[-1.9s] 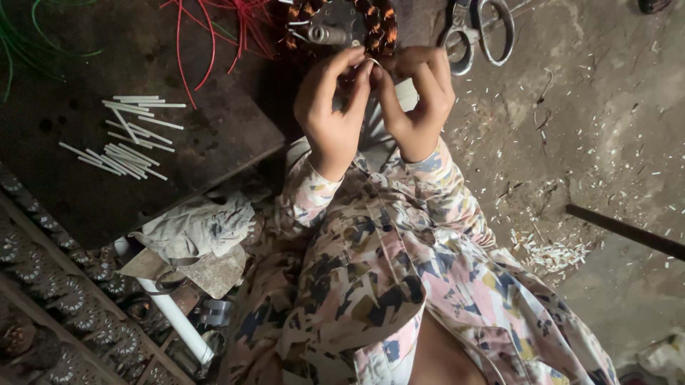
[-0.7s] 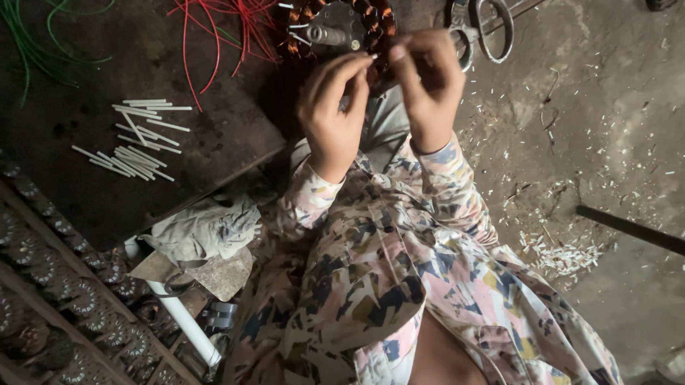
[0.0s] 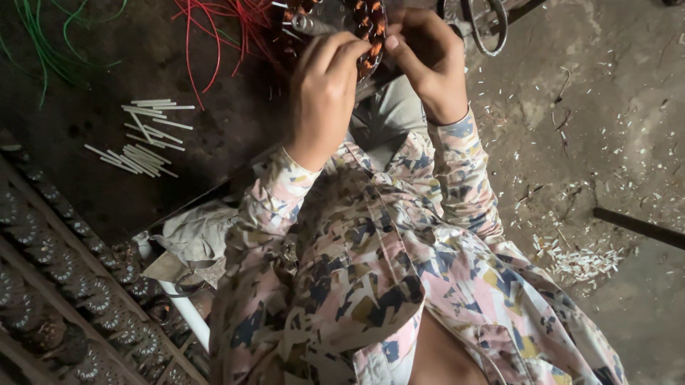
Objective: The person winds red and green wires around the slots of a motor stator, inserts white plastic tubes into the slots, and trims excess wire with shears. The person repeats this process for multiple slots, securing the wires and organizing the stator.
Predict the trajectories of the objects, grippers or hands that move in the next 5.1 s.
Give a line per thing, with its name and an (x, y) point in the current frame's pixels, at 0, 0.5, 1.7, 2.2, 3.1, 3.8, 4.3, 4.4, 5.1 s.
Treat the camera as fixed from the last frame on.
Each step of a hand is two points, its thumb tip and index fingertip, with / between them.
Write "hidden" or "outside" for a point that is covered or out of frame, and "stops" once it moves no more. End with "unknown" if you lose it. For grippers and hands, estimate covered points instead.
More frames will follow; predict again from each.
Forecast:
copper-wound motor stator: (333, 30) (331, 29) (332, 29) (331, 30) (334, 26) (335, 30) (354, 30) (358, 35) (353, 53)
left hand: (353, 60)/(362, 44) (356, 61)/(368, 28) (355, 53)/(344, 22) (357, 69)/(365, 39) (359, 74)/(360, 52) (355, 72)/(351, 58) (370, 64)/(374, 50) (364, 70)/(383, 56) (357, 95)/(367, 81)
right hand: (390, 40)/(393, 15) (382, 46)/(388, 22) (378, 59)/(389, 40) (375, 62)/(389, 43) (381, 60)/(392, 43) (380, 63)/(391, 47) (389, 70)/(398, 49) (391, 71)/(399, 50) (380, 83)/(385, 65)

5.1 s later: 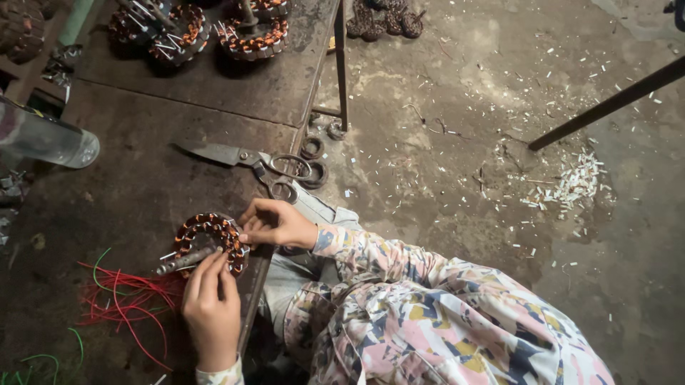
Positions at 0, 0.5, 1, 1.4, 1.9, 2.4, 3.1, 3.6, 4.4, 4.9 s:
copper-wound motor stator: (210, 246) (207, 248) (206, 245) (208, 250) (206, 250) (207, 248) (188, 257) (190, 262) (181, 281) (181, 281)
left hand: (225, 267)/(223, 255) (227, 265)/(220, 263) (221, 262)/(212, 258) (225, 267)/(219, 257) (234, 270)/(222, 263) (241, 270)/(227, 261) (182, 288)/(149, 296) (192, 251)/(178, 251) (146, 375)/(142, 375) (168, 337)/(140, 340)
right hand: (246, 240)/(243, 227) (242, 241)/(241, 228) (238, 241)/(237, 229) (241, 245)/(239, 232) (241, 245)/(239, 233) (243, 242)/(239, 230) (242, 235)/(238, 221) (259, 231)/(252, 211) (257, 240)/(252, 232) (249, 282)/(247, 278)

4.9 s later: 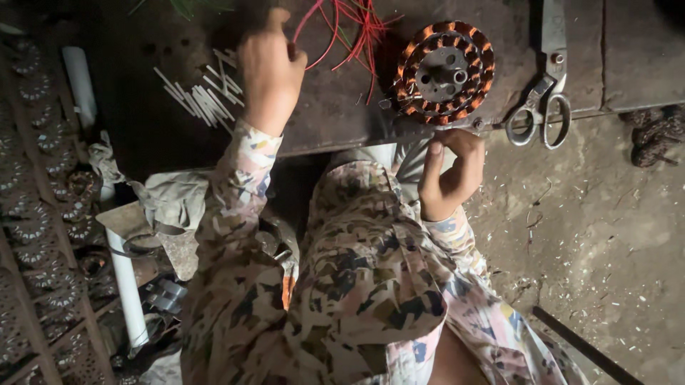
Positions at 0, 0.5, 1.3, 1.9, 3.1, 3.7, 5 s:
red wire: hidden (435, 74) (394, 120) (391, 118) (431, 198) (488, 269) (486, 207)
white plastic tube: hidden hidden (297, 64) (359, 82) (420, 113) hidden hidden
left hand: (296, 50)/(287, 17) (370, 178)/(365, 156) (289, 69)/(284, 65) (347, 79)/(343, 58) (414, 124)/(419, 100) (542, 281)/(549, 293) (466, 365)/(479, 374)
right hand: (438, 143)/(443, 138) (410, 121)/(392, 111) (400, 138)/(398, 130) (402, 139)/(407, 143) (436, 142)/(443, 115) (490, 190)/(509, 199) (523, 309)/(508, 310)

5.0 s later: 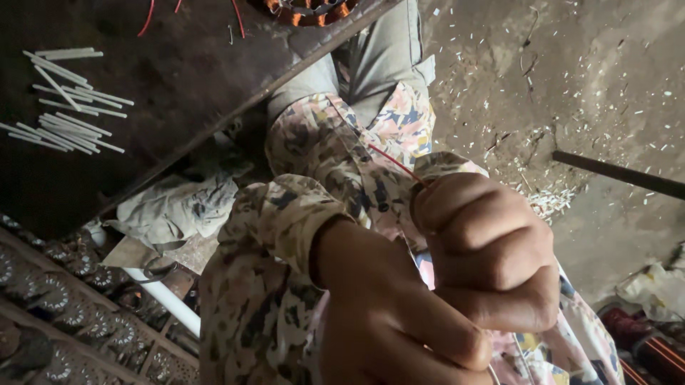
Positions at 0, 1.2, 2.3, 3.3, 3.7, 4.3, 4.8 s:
copper-wound motor stator: (308, 6) (308, 6) outside outside stops
red wire: (398, 165) (369, 112) (367, 100) hidden hidden (372, 130) (363, 135)
left hand: (408, 384)/(436, 373) (357, 111)/(355, 86) (288, 10)/outside (305, 111)/(292, 85) (310, 135)/(302, 111) (361, 135)/(360, 112) (352, 136)/(345, 125)
right hand: (461, 297)/(454, 287) (389, 117)/(375, 114) (379, 105)/(379, 96) (375, 88)/(372, 86) (407, 93)/(404, 93) (376, 134)/(381, 123) (374, 133)/(372, 141)

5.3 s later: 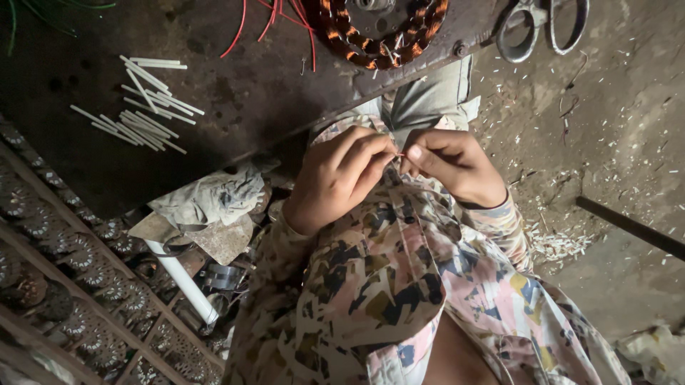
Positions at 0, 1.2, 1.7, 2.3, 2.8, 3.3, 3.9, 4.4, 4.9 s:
red wire: (400, 155) (388, 85) (377, 98) (368, 81) (368, 83) (376, 85) (365, 89) stops
left hand: (391, 154)/(389, 141) (373, 96)/(362, 77) (366, 109)/(362, 97) (361, 87)/(355, 78) (360, 86)/(362, 78) (370, 91)/(366, 77) (356, 79)/(351, 67) (356, 84)/(350, 74) (361, 82)/(355, 72)
right hand: (409, 154)/(406, 165) (398, 92)/(406, 88) (389, 98)/(397, 93) (378, 85)/(376, 69) (375, 80)/(377, 72) (380, 86)/(377, 76) (376, 90)/(375, 79) stops

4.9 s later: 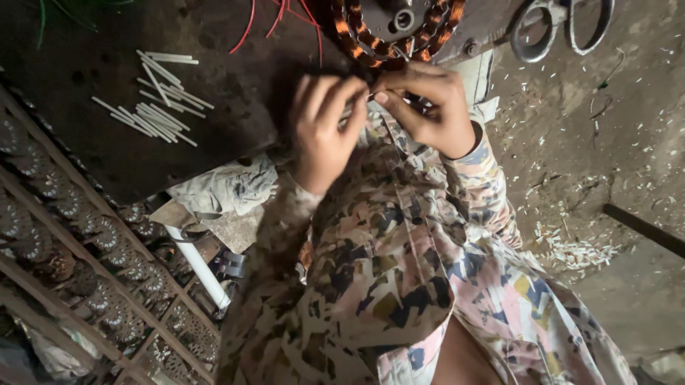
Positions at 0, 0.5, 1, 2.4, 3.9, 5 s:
left hand: (367, 85)/(361, 74) (368, 94)/(362, 83) (374, 103)/(367, 91) (363, 85)/(356, 78) (371, 83)/(367, 74) (378, 99)/(374, 89)
right hand: (379, 96)/(379, 85) (387, 97)/(381, 86) (388, 97)/(385, 87) (381, 94)/(382, 87) (387, 93)/(386, 86) (391, 92)/(392, 86)

